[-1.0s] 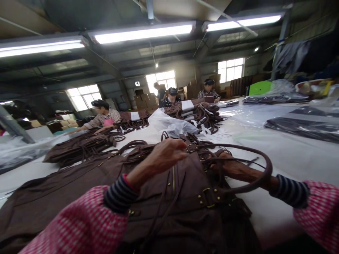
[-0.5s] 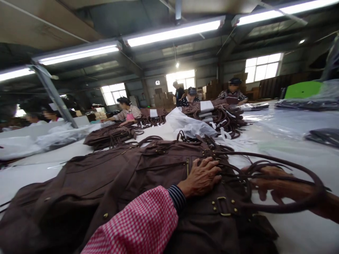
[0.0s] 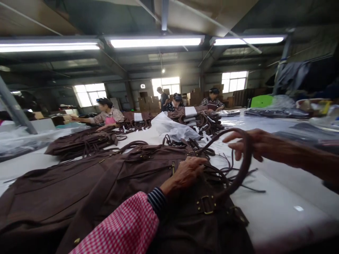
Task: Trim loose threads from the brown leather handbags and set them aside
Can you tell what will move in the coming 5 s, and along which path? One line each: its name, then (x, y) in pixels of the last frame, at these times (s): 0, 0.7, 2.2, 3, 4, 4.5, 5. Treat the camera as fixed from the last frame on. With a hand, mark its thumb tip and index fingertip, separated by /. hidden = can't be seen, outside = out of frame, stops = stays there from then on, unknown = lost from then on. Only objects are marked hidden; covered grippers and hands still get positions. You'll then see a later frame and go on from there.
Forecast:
brown leather handbag: (172, 201) (168, 201) (176, 193) (165, 198) (161, 204) (166, 199) (163, 195)
left hand: (205, 166)/(208, 162) (142, 164)/(143, 160) (187, 163)/(186, 168) (169, 158)/(170, 165) (169, 164)/(175, 167) (185, 171)/(179, 171) (181, 166)/(176, 171)
right hand: (227, 148)/(223, 148) (210, 177)/(205, 175) (209, 184)/(221, 192) (192, 168)/(190, 167) (180, 159)/(178, 159) (177, 158)/(176, 160) (178, 161)/(178, 162)

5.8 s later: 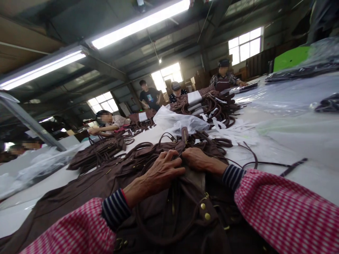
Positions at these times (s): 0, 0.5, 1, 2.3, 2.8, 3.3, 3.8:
brown leather handbag: (169, 213) (168, 219) (169, 223) (170, 192) (173, 193) (170, 195) (170, 212)
left hand: (177, 174)/(182, 175) (166, 174)/(173, 176) (182, 174)/(181, 173) (181, 171)/(182, 173) (181, 173)/(181, 173) (180, 172)/(180, 172) (178, 174)/(183, 175)
right hand: (186, 161)/(184, 160) (190, 171)/(189, 173) (189, 170)/(188, 174) (263, 129)/(256, 129) (249, 137)/(242, 135) (245, 127)/(245, 128) (239, 118)/(238, 120)

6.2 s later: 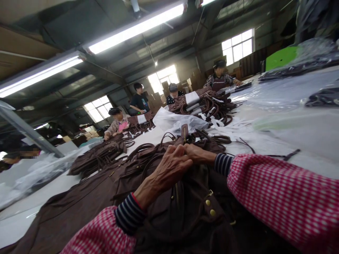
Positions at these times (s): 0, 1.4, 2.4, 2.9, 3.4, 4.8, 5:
brown leather handbag: (172, 212) (176, 213) (175, 205) (175, 197) (178, 200) (181, 206) (183, 208)
left hand: (190, 167)/(187, 168) (186, 167)/(184, 170) (187, 166)/(186, 167) (182, 163)/(182, 166) (183, 163)/(183, 166) stops

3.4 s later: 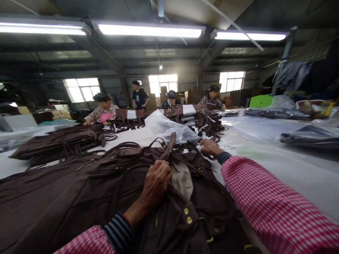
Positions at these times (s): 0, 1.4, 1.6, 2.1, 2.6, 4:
brown leather handbag: (156, 215) (159, 222) (160, 226) (158, 215) (156, 201) (156, 200)
right hand: (200, 150)/(199, 147) (242, 180)/(241, 182) (232, 151)/(232, 149) (223, 137)/(224, 138) (244, 135)/(245, 137) (220, 175)/(216, 173)

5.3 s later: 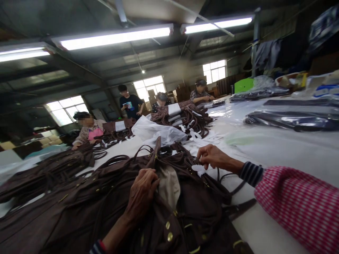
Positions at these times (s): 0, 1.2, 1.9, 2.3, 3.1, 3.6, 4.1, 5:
brown leather handbag: (143, 224) (148, 246) (149, 248) (149, 247) (147, 245) stops
left hand: (158, 180)/(157, 184) (157, 181)/(158, 182) (156, 178)/(157, 179) (155, 179)/(157, 180) (154, 179)/(156, 183) (155, 180)/(157, 182) (156, 179)/(157, 185) (152, 187)/(159, 183)
right hand: (202, 162)/(199, 161) (176, 183)/(169, 184) (173, 182)/(171, 185) (171, 182)/(170, 185) (164, 185)/(157, 178) (164, 182)/(159, 177) (162, 181)/(159, 181) (158, 184)/(155, 184)

